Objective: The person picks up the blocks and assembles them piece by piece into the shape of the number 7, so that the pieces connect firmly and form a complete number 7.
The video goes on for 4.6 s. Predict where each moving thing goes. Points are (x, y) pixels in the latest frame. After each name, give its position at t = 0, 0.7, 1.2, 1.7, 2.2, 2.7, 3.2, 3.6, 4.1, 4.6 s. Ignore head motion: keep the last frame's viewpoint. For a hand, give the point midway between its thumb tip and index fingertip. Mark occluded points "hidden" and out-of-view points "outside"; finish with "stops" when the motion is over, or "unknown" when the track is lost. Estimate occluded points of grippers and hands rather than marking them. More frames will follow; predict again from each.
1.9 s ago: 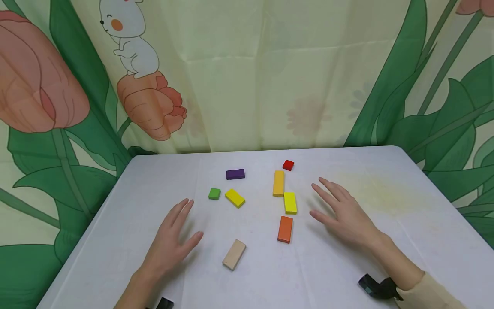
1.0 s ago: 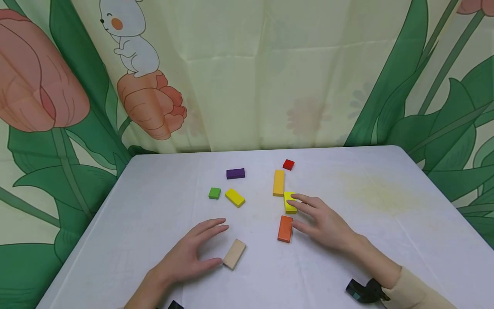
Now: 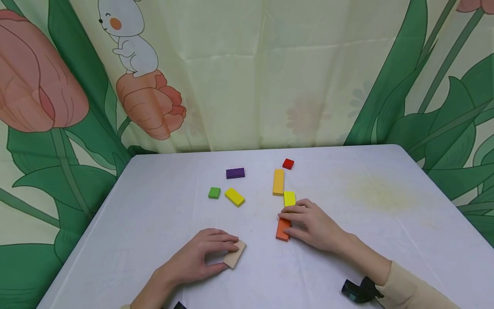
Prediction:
natural wood rectangular block: (235, 254) (242, 251) (246, 246) (252, 240) (254, 236) (255, 236) (255, 236) (256, 239) (255, 243) (255, 244)
orange rectangular block: (283, 228) (276, 223) (268, 217) (261, 214) (258, 212) (258, 213) (258, 213) (258, 216) stops
left hand: (236, 260) (245, 258) (249, 254) (255, 247) (258, 242) (259, 242) (259, 242) (259, 245) (259, 249) (259, 250)
right hand: (285, 225) (277, 219) (269, 214) (262, 210) (260, 210) (259, 211) (258, 212) (258, 214) stops

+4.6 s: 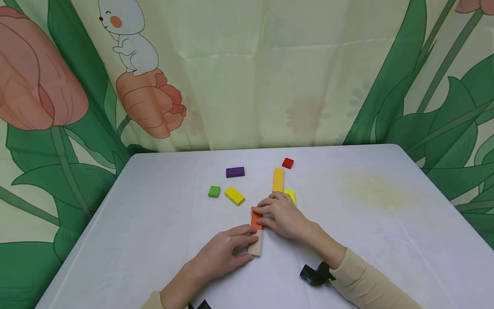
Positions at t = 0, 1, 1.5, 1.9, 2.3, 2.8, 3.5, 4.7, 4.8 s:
yellow rectangular block: (291, 198) (291, 198) (291, 198) (291, 198) (291, 198) (290, 200) (289, 200) (270, 189) (266, 189)
right hand: (257, 217) (257, 218) (261, 210) (277, 199) (287, 198) (289, 201) (290, 204) (270, 193) (267, 193)

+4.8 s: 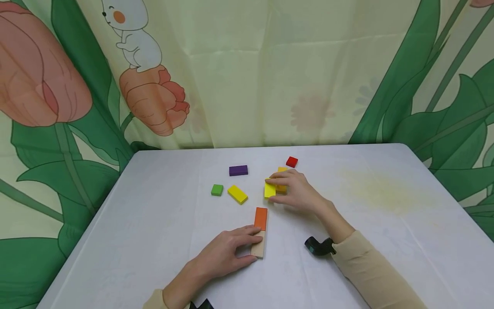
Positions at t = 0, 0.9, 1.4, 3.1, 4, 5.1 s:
yellow rectangular block: (270, 190) (263, 194) (262, 193) (263, 198) stops

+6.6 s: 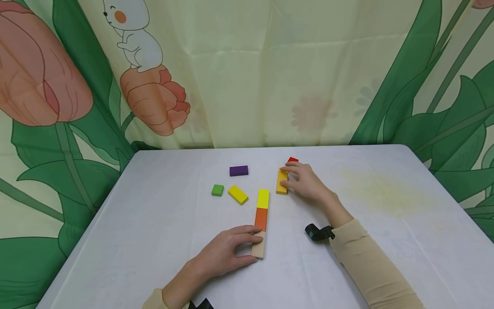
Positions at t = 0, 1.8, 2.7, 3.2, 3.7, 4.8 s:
long amber block: (283, 181) (266, 178) stops
right hand: (284, 176) (268, 174) stops

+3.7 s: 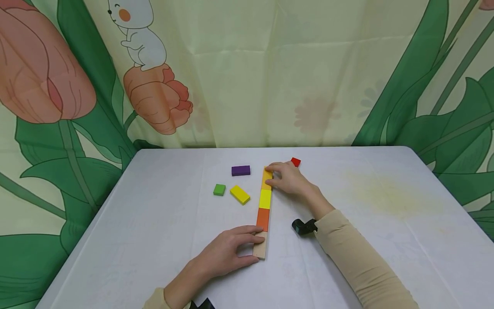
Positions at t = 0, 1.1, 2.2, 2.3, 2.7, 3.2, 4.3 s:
right hand: (268, 175) (268, 176) (269, 176) (268, 176) (268, 177) (268, 177) (300, 159)

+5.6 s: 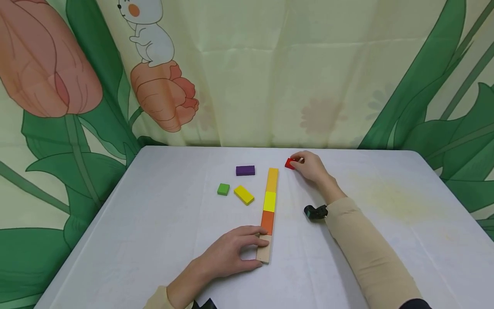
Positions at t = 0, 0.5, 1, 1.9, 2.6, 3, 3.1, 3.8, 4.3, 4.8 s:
small red square block: (289, 163) (278, 163) (274, 163) stops
left hand: (268, 257) (268, 256) (268, 256) (268, 255) (269, 257) (269, 260) (270, 260) (270, 262) (271, 257) (261, 221)
right hand: (294, 161) (282, 161) (277, 162) (277, 163) stops

